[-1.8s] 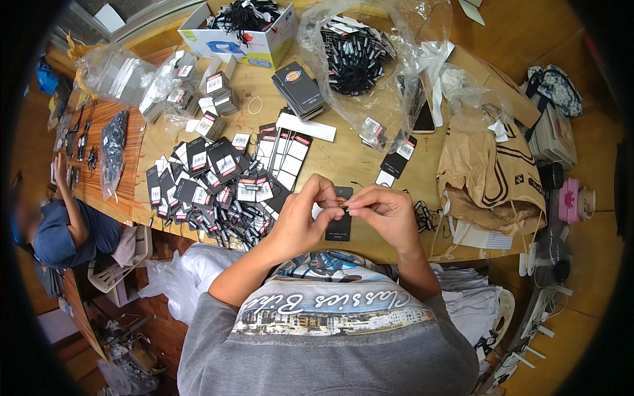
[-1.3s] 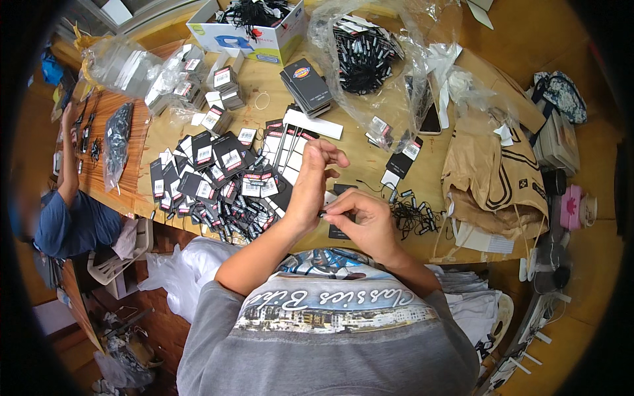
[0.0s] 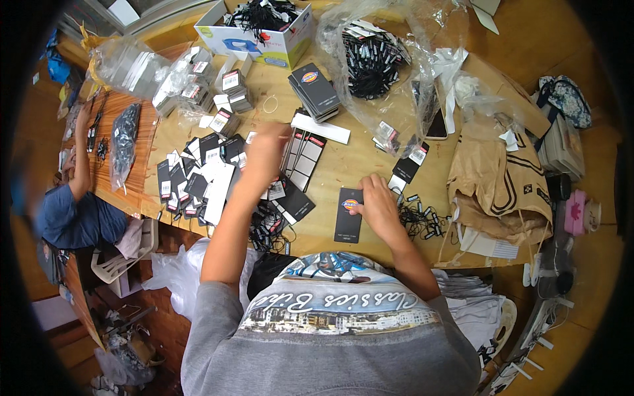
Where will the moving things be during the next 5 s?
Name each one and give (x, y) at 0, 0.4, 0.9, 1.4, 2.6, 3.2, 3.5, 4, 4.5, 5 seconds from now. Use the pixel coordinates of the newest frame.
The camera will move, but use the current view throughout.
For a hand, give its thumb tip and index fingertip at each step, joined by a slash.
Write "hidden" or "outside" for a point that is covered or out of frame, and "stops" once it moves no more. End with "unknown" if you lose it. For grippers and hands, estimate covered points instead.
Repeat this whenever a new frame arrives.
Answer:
long white-backed label tag: (321, 128) (342, 129) (311, 158) (331, 191) (324, 221) (327, 222) (328, 223) (319, 227) (317, 224) (320, 212)
black Dickies hang tag: (349, 215) (347, 210) (349, 210) (346, 189) (341, 210) (359, 219) (357, 215) (349, 216) (342, 204) (321, 185)
small barcode tag: (386, 135) (386, 135) (386, 135) (386, 135) (348, 207) (368, 216) (363, 211) (355, 211) (342, 192) (316, 171)
black seal cord: hidden hidden hidden hidden hidden (394, 203) (388, 199) (372, 189) (364, 191) (362, 200)
left hand: (285, 142)/(288, 128) (334, 138)/(338, 131) (328, 143)/(309, 141) (342, 167)/(338, 170) (342, 200)/(341, 197) (361, 208)/(365, 201) (363, 206)/(365, 199) (356, 203)/(359, 197) (342, 184)/(343, 182) (308, 166)/(320, 159)
right hand: (355, 212)/(363, 188) (355, 203)/(360, 189) (360, 200)/(361, 187) (359, 177)/(366, 166) (354, 199)/(360, 189) (395, 196)/(397, 193) (395, 201)/(395, 195) (443, 175)/(441, 172) (401, 180)/(403, 174) (420, 173)/(419, 168)

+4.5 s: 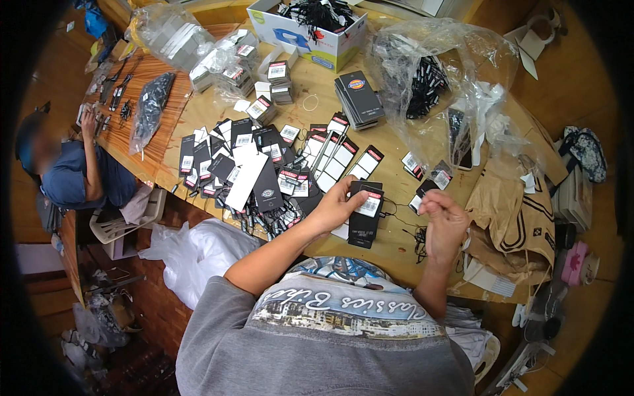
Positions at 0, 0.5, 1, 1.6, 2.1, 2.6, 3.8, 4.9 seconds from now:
long white-backed label tag: (342, 229) (344, 219) (327, 213) (330, 229) (345, 240) hidden hidden hidden
black Dickies hang tag: (365, 214) (349, 191) (331, 184) (345, 204) (372, 228) (353, 187) (362, 194) (373, 197)
small barcode tag: (369, 203) (349, 177) (337, 167) (357, 196) (386, 226) (379, 185) (385, 195) (382, 200)
black seal cord: (391, 206) (383, 214) (380, 213) (381, 213) (420, 213) (391, 207) (395, 204) (399, 204)
left hand: (370, 195)/(369, 193) (341, 171)/(352, 166) (328, 164)/(335, 156) (348, 191)/(355, 187) (381, 221)/(386, 217) (367, 184)/(365, 177) (372, 196)/(373, 183) (364, 195)/(370, 179)
right hand: (428, 202)/(431, 197) (443, 199)/(443, 194) (399, 219)/(398, 215) (387, 198)/(388, 197) (444, 192)/(444, 183) (388, 195)/(389, 192) (395, 195)/(397, 195) (395, 199)/(402, 198)

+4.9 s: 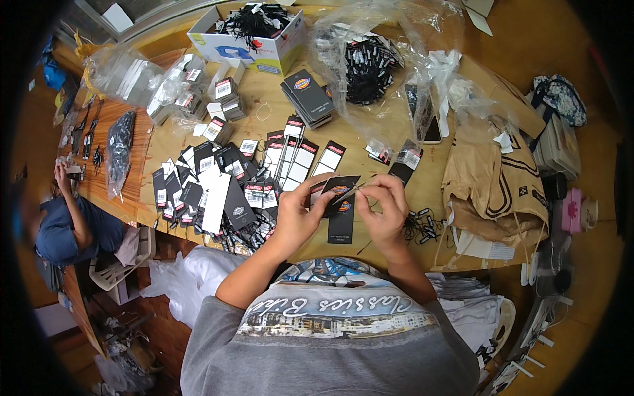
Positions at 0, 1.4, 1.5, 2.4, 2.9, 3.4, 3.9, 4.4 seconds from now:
black Dickies hang tag: (338, 194) (343, 200) (343, 200) (297, 204) (318, 217) (293, 209) (315, 193) (316, 210)
black seal cord: (365, 196) hidden hidden (328, 200) (351, 203) (328, 202) (340, 207) (353, 207)
left hand: (329, 193)/(331, 177) (334, 201)/(335, 191) (335, 202)/(336, 192) (298, 184)/(294, 183) (318, 205)/(316, 206) (277, 171)/(281, 176) (294, 178)/(300, 175) (335, 203)/(325, 191)
right hand: (360, 191)/(367, 189) (353, 204)/(358, 200) (353, 204)/(358, 200) (348, 213)/(347, 207) (359, 209)/(357, 197) (358, 209)/(347, 204) (348, 211)/(347, 204) (363, 200)/(358, 198)

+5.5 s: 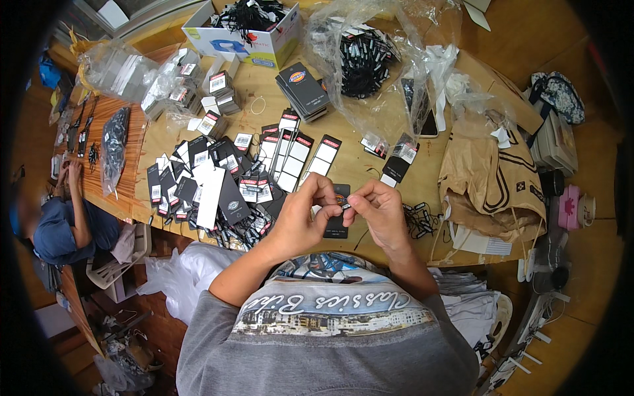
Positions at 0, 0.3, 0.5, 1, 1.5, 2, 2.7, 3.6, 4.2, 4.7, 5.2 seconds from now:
black Dickies hang tag: (319, 210) (322, 202) (320, 208) (297, 200) (156, 159) (178, 138) stops
black seal cord: (346, 206) (335, 211) (315, 224) hidden hidden hidden hidden hidden hidden hidden hidden
black Dickies hang tag: (337, 212) (337, 212) (337, 212) (337, 212) (337, 212) (338, 206) (347, 195) (327, 180) (337, 195) (344, 219) (366, 231)
long white-paneled label tag: (321, 161) (321, 161) (321, 161) (321, 161) (321, 161) (321, 161) (326, 161) (316, 182) (320, 211) (325, 231) hidden
small barcode tag: hidden hidden hidden hidden (375, 144) (375, 144) (375, 144) (353, 180) (335, 188) (343, 213) (352, 224)
black seal cord: hidden hidden hidden hidden hidden hidden hidden hidden (389, 213) (389, 212) (376, 209)
left hand: (336, 207)/(328, 194) (317, 176)/(317, 157) (291, 153)/(321, 147) (320, 224)/(323, 223) (133, 146)/(142, 147) (315, 163)/(308, 149) (327, 146)/(323, 142) (320, 168)/(320, 164) (331, 184)/(332, 176) (338, 209)/(342, 199) (345, 220)/(352, 206)
right hand: (353, 197)/(354, 200) (342, 207)/(345, 209) (323, 221)/(323, 220) (329, 220)/(332, 215) (345, 205)/(346, 179) (341, 198)/(351, 181) (359, 182)/(361, 174) (360, 172)/(358, 159) (390, 209)/(389, 205) (391, 210)/(393, 207) (373, 191)/(373, 185)

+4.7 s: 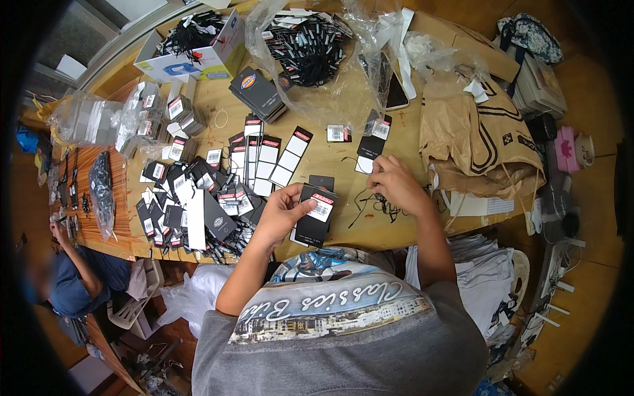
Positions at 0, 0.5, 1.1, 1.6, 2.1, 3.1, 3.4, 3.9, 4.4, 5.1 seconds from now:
black Dickies hang tag: (314, 216) (329, 223) (336, 228) (332, 226) (309, 188) (308, 190) (308, 185) (318, 191) (310, 187) (317, 191)
long white-paneled label tag: (296, 233) hidden hidden hidden (289, 177) hidden hidden hidden hidden hidden
small barcode tag: (321, 207) (332, 216) (331, 222) (334, 222) (316, 177) (326, 183) (319, 185) stops
black seal cord: (374, 194) (354, 196) (343, 194) (350, 190) (338, 189) (340, 191) (345, 190) (346, 190) (341, 198) (341, 197)
left hand: (316, 204)/(319, 192) (325, 213)/(331, 197) (326, 214)/(329, 201) (328, 216)/(331, 204) (309, 176)/(302, 168) (311, 195)/(316, 171) (305, 191)/(300, 175) (309, 197)/(316, 180) (299, 188)/(296, 178) (309, 200)/(311, 190)
right hand: (376, 191)/(377, 188) (346, 179)/(345, 172) (338, 175)/(336, 171) (386, 153)/(383, 145) (329, 180)/(330, 176) (335, 173)/(337, 171) (330, 184)/(334, 179) (332, 184)/(337, 183) (324, 190)/(332, 188) (323, 190)/(332, 188)

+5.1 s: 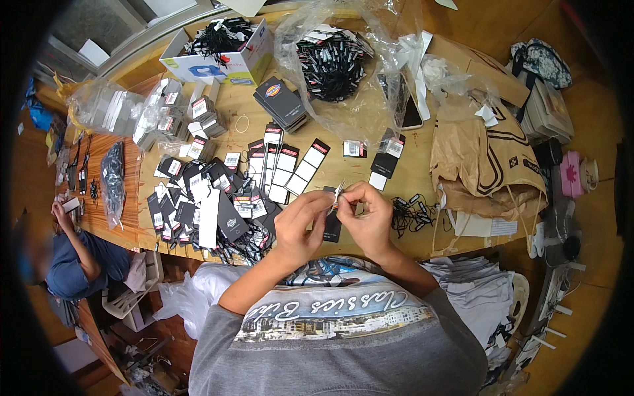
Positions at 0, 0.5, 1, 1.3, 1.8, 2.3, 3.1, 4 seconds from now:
black Dickies hang tag: (335, 199) (323, 205) (322, 203) (322, 213) (315, 214) (323, 208) (318, 209) (202, 206)
black seal cord: (355, 208) (343, 208) (342, 204) (350, 206) (341, 206) (341, 208) (315, 223) hidden
left hand: (324, 209)/(328, 199) (321, 203)/(321, 200) (289, 189)/(292, 186) (326, 202)/(334, 197) (334, 210)/(329, 189) (340, 212)/(329, 185) (283, 163)/(312, 150) (197, 212)/(196, 203)
right hand: (338, 200)/(347, 199) (330, 207)/(335, 202) (354, 206)/(347, 199) (360, 200)/(358, 200) (346, 197)/(345, 199) (345, 196)/(345, 202) (312, 224)/(317, 226) (298, 255)/(292, 249)

